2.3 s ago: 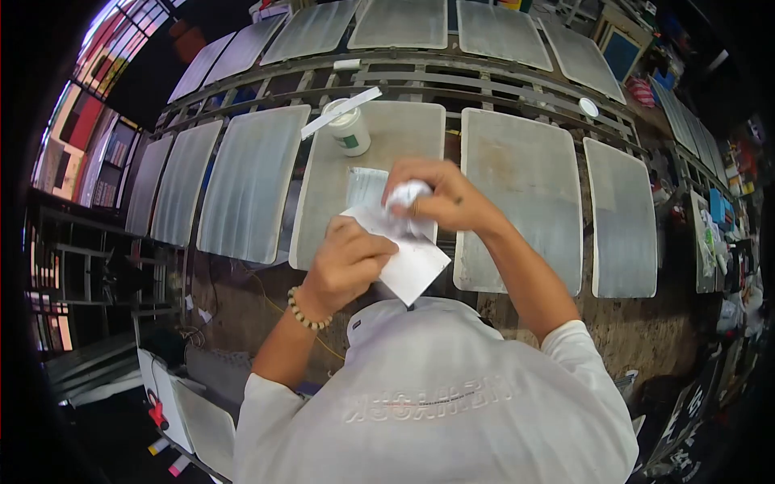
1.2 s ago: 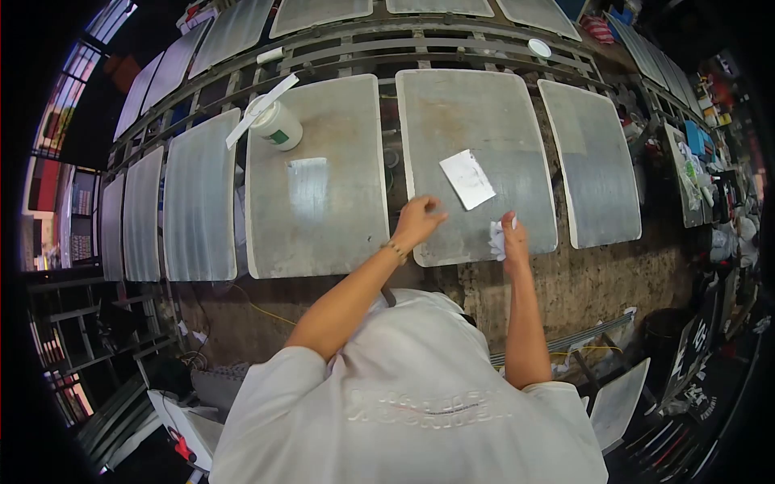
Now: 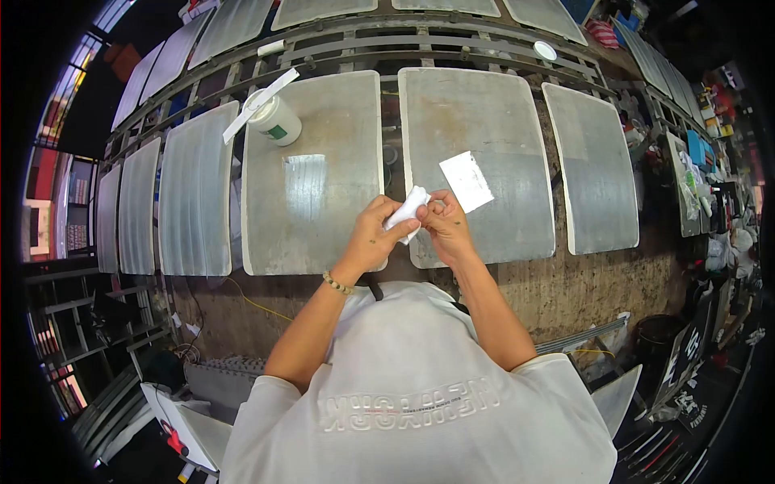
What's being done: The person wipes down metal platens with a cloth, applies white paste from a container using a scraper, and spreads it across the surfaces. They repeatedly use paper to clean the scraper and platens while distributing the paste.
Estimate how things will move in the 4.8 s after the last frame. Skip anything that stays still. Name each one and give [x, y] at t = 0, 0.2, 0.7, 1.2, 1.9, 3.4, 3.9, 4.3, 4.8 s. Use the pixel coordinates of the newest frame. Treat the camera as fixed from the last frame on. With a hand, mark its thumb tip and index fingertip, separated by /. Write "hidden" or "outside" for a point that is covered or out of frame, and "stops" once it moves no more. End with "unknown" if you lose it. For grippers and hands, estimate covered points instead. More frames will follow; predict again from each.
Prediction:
crumpled white cloth: [409, 212] [404, 212] [379, 202] [364, 174] [316, 130] [283, 94] [283, 90] [286, 101] [301, 94]
long flat white spatula: [260, 104] [260, 104] [260, 104] [261, 104] [265, 106] [204, 121] [222, 127] [237, 137] [254, 144]
left hand: [415, 221]/[407, 214] [407, 218]/[403, 218] [317, 183]/[306, 168] [232, 113]/[228, 105] [290, 87]/[280, 69] [173, 138]/[174, 133] [201, 148]/[202, 143] [215, 151]/[216, 146] [225, 150]/[229, 147]
right hand: [419, 206]/[421, 196] [415, 201]/[411, 201] [387, 183]/[373, 186] [369, 156]/[361, 151] [304, 133]/[310, 130] [262, 135]/[273, 98] [276, 141]/[265, 99] [290, 149]/[275, 104] [303, 141]/[290, 98]

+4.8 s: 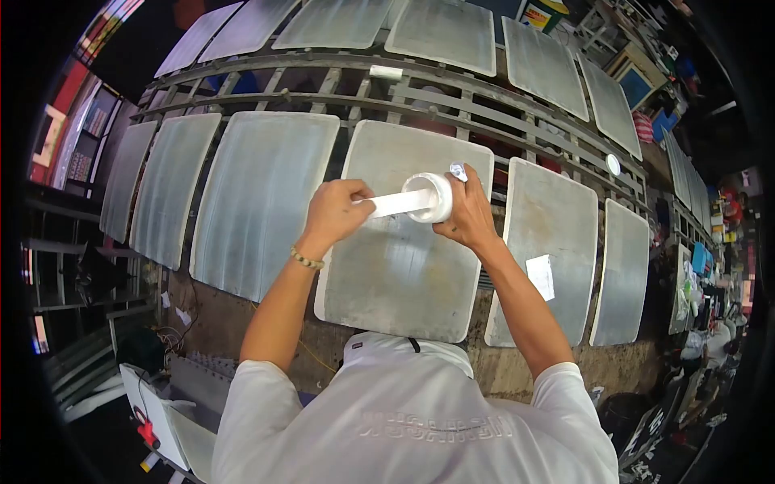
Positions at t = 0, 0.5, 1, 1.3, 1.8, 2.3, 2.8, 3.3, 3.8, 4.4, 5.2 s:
crumpled white cloth: [458, 172] [470, 171] [499, 176] [530, 232] [554, 301] [559, 289] [588, 267] [615, 261] [616, 246] [615, 223] [649, 283]
white paste tub with green label: [430, 197] [439, 193] [464, 187] [496, 235] [525, 300] [529, 293] [566, 276] [603, 279] [602, 261] [596, 231] [633, 284]
long flat white spatula: [395, 204] [387, 203] [356, 180] [367, 174] [449, 184] [384, 190] [518, 259] [596, 285] [574, 273] [525, 212] [568, 226]
left hand: [366, 201]/[367, 197] [355, 214]/[360, 207] [341, 200]/[340, 195] [356, 197]/[356, 187] [429, 206]/[434, 193] [359, 207]/[364, 198] [494, 268]/[492, 261] [597, 285]/[591, 281] [567, 270]/[564, 272] [518, 225]/[515, 220] [558, 243]/[561, 232]
right hand: [441, 218]/[449, 172] [442, 218]/[457, 173] [456, 215]/[480, 178] [473, 255]/[507, 227] [499, 312]/[536, 293] [506, 302]/[544, 281] [550, 289]/[579, 263] [594, 287]/[615, 261] [595, 275]/[612, 246] [590, 248]/[605, 224] [623, 295]/[641, 280]

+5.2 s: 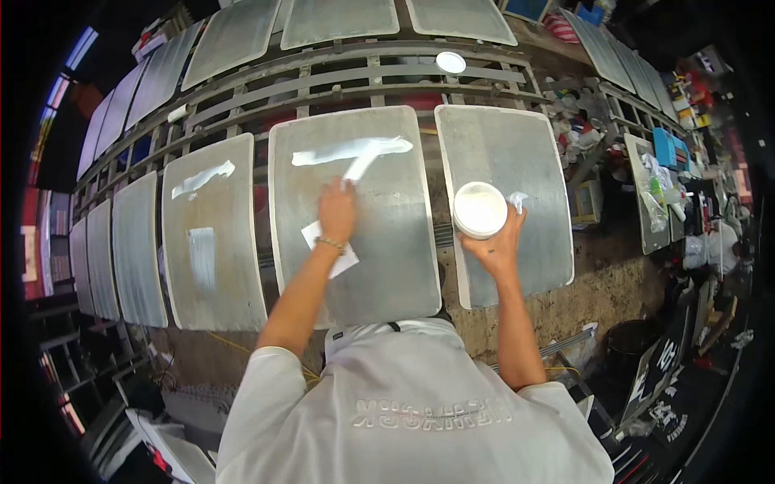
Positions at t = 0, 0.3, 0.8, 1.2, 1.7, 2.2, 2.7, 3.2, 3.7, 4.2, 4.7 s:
white rectangular scraper card: [329, 248] [329, 248] [329, 248] [329, 248] [329, 248] [329, 248] [329, 245] [332, 242] [298, 277] [312, 341] [329, 359]
crumpled white cloth: [517, 201] [531, 183] [551, 178] [565, 169] [551, 144] [556, 189] [536, 260] [474, 265] [373, 308] [362, 322] [382, 347]
white paste tub with green label: [480, 211] [495, 200] [520, 186] [534, 170] [522, 145] stops
long flat white spatula: [358, 167] [317, 178] [420, 196] [470, 174] [530, 139] [543, 139] [537, 145] stops
left hand: [344, 194]/[346, 178] [310, 207]/[307, 191] [408, 207]/[415, 203] [461, 187]/[462, 182] [528, 163]/[520, 156] [540, 165]/[530, 154] [335, 256]/[318, 256] [339, 248]/[319, 248] [296, 284]/[293, 265] [303, 326]/[308, 326] [322, 345]/[331, 339]
right hand: [466, 232]/[499, 199] [489, 221]/[515, 184] [512, 205]/[536, 175] [521, 182]/[544, 160] [508, 167]/[535, 140] [530, 196]/[558, 173] [524, 264]/[531, 246] [457, 275]/[464, 257] [357, 321]/[360, 308] [360, 337]/[343, 334] [374, 353]/[366, 353]

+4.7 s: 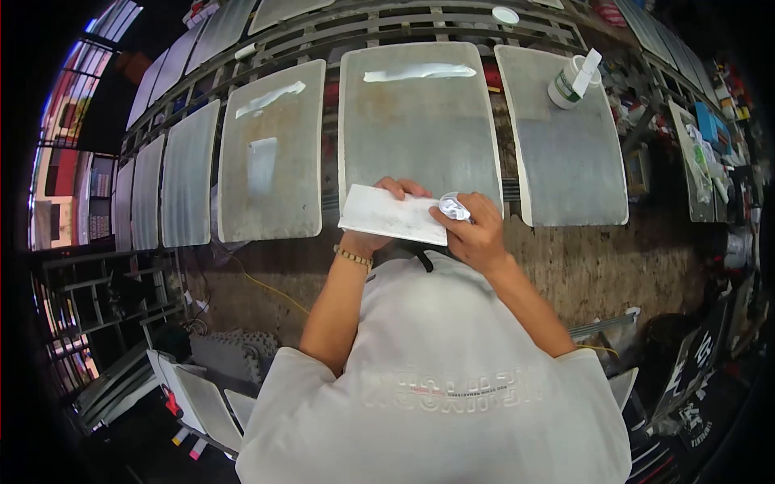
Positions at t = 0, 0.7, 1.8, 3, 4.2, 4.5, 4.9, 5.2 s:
white rectangular scraper card: [394, 215] [358, 213] [251, 102] [238, 166] [356, 62] [287, 83] [262, 105] [250, 122]
crumpled white cloth: [453, 208] [400, 238] [373, 200] [341, 129] [377, 162] [367, 157] [338, 123] [340, 123]
left hand: [389, 199]/[399, 195] [345, 226]/[352, 209] [248, 103]/[253, 98] [234, 182]/[243, 167] [353, 61]/[357, 62] [283, 84]/[288, 85] [255, 115]/[264, 104] [241, 130]/[251, 119]
right hand: [442, 220]/[436, 209] [375, 213]/[379, 217] [366, 205]/[381, 183] [338, 132]/[341, 122] [378, 165]/[377, 159] [368, 159]/[367, 153] [338, 126]/[339, 117] [340, 126]/[341, 118]

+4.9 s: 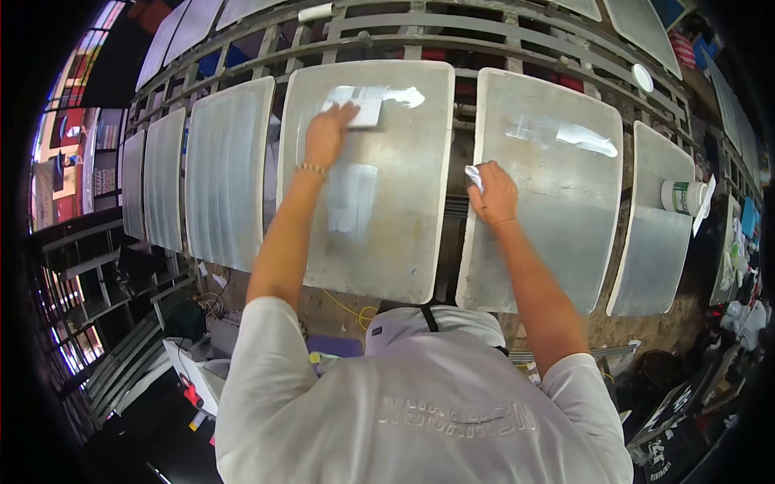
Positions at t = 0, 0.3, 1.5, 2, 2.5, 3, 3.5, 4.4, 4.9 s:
white rectangular scraper card: [357, 114] [344, 142] [330, 80] [315, 278] [321, 85] [309, 200] [330, 202] [359, 288] [319, 188]
left hand: [342, 123]/[357, 108] [322, 146]/[340, 133] [312, 84]/[327, 73] [304, 291]/[315, 273] [300, 92]/[314, 79] [292, 209]/[305, 193] [306, 212]/[323, 192] [347, 304]/[359, 282] [298, 199]/[313, 178]

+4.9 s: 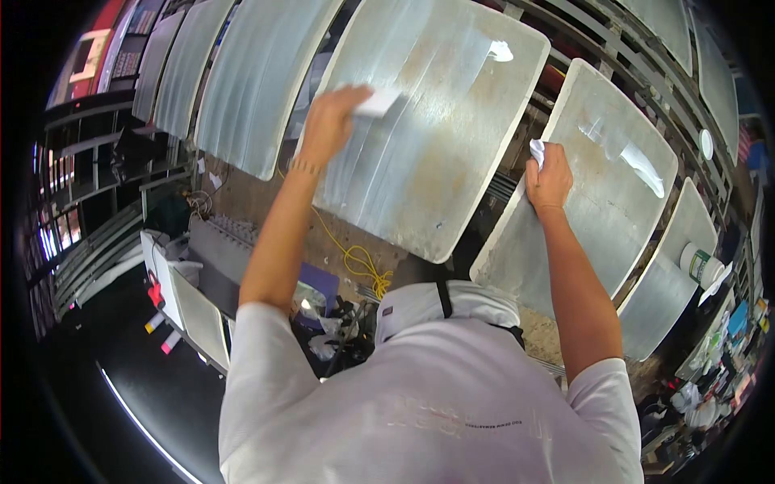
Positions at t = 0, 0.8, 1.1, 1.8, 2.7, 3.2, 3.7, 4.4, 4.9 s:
white rectangular scraper card: [372, 102] [349, 151] [315, 248] [505, 25] [381, 267] [336, 250] [412, 137] [495, 95] [486, 10]
crumpled white cloth: [536, 151] [542, 150] [543, 149] [542, 154] [542, 145] [539, 173] [543, 201] stops
left hand: [342, 107]/[369, 88] [324, 152]/[346, 142] [298, 256]/[314, 242] [496, 30]/[496, 29] [368, 280]/[380, 265] [340, 257]/[334, 242] [405, 162]/[406, 140] [478, 95]/[497, 88] [466, 7]/[486, 4]
right hand: [534, 156]/[541, 146] [535, 154]/[543, 143] [536, 151]/[544, 142] [537, 157]/[546, 148] [536, 150]/[545, 135] [537, 175]/[540, 156] [545, 204]/[551, 197] stops

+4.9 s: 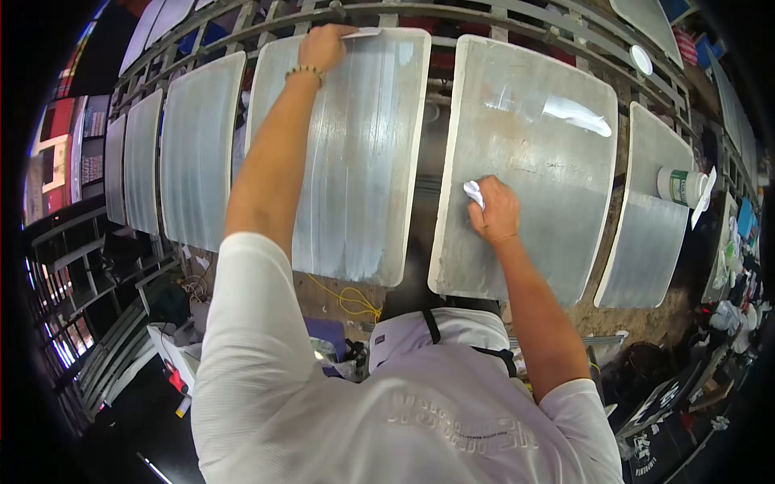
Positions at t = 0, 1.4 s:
white rectangular scraper card: [357, 33] [401, 87]
left hand: [337, 39]/[355, 27] [376, 92]/[392, 78]

